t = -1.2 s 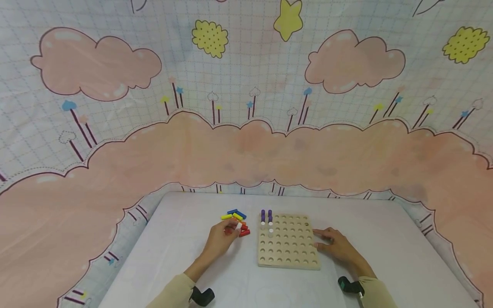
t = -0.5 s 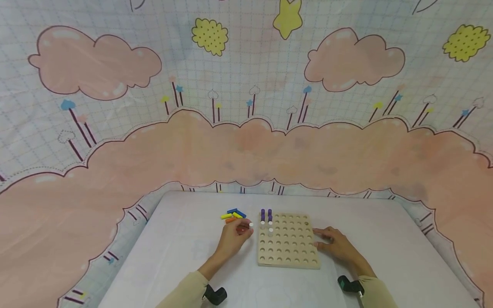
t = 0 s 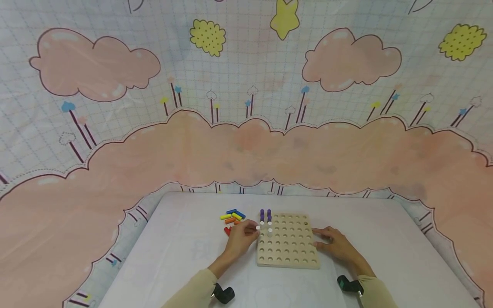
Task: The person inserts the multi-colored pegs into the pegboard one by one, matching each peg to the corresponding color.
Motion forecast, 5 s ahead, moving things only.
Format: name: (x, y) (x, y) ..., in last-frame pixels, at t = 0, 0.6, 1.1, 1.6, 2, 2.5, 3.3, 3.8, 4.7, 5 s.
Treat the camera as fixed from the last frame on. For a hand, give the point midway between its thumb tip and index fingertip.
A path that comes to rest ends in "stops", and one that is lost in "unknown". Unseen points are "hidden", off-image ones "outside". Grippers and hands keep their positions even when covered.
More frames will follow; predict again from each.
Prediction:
left hand: (254, 229) (257, 230) (257, 230) (256, 228) (249, 218) (234, 218) (223, 227) (225, 230) (226, 238) (225, 236)

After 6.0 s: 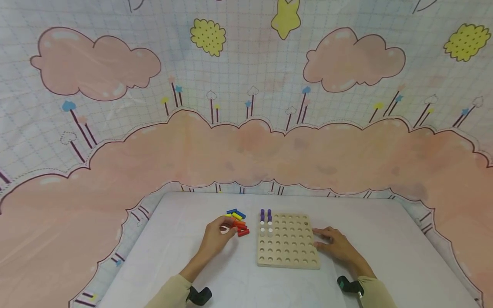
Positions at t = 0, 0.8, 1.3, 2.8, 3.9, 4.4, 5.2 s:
red peg: (234, 224) (253, 230) (262, 234) (271, 237) stops
left hand: (232, 225) (250, 231) (259, 234) (266, 239) (266, 240) (255, 232) (233, 222)

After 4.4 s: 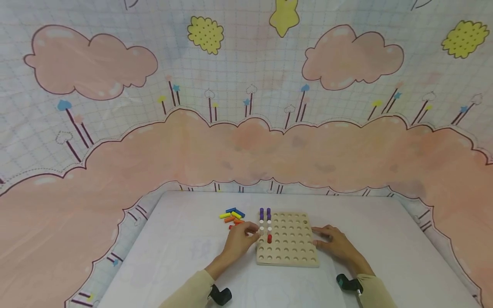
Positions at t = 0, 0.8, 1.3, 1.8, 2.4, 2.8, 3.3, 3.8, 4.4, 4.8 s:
red peg: (232, 228) (234, 228) (236, 229) (234, 230) (228, 227) (228, 222) (234, 223) (246, 230) (253, 230) (259, 232)
left hand: (255, 231) (233, 222) (231, 227) (231, 231) (226, 227) (224, 224) (229, 225) (243, 231) (251, 232) (255, 233)

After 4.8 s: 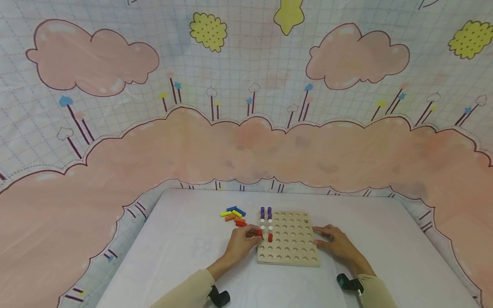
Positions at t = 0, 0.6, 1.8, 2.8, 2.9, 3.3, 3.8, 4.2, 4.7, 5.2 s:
red peg: (244, 233) (244, 233) (244, 233) (244, 233) (244, 233) (242, 231) (242, 227) (236, 225) (232, 223) (237, 225)
left hand: (256, 234) (257, 236) (245, 228) (236, 228) (237, 229) (241, 230) (239, 227) (235, 224) (228, 223) (233, 225)

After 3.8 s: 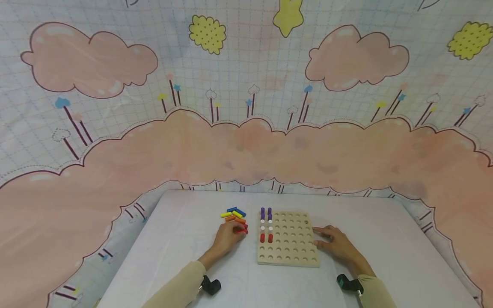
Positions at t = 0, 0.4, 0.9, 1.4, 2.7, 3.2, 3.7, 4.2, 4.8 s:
red peg: (243, 230) (237, 229) (233, 227) (239, 228) (266, 243) (268, 245) (270, 247) stops
left hand: (240, 231) (236, 228) (230, 227) (235, 230) (263, 244) (265, 247) (266, 248) (266, 248) (253, 235)

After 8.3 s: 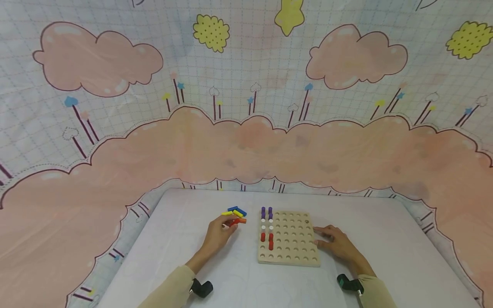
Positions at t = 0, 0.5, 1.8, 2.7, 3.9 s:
red peg: (234, 222) (236, 222) (257, 238) (261, 243) (262, 244)
left hand: (233, 222) (233, 223) (255, 239) (258, 245) (248, 230)

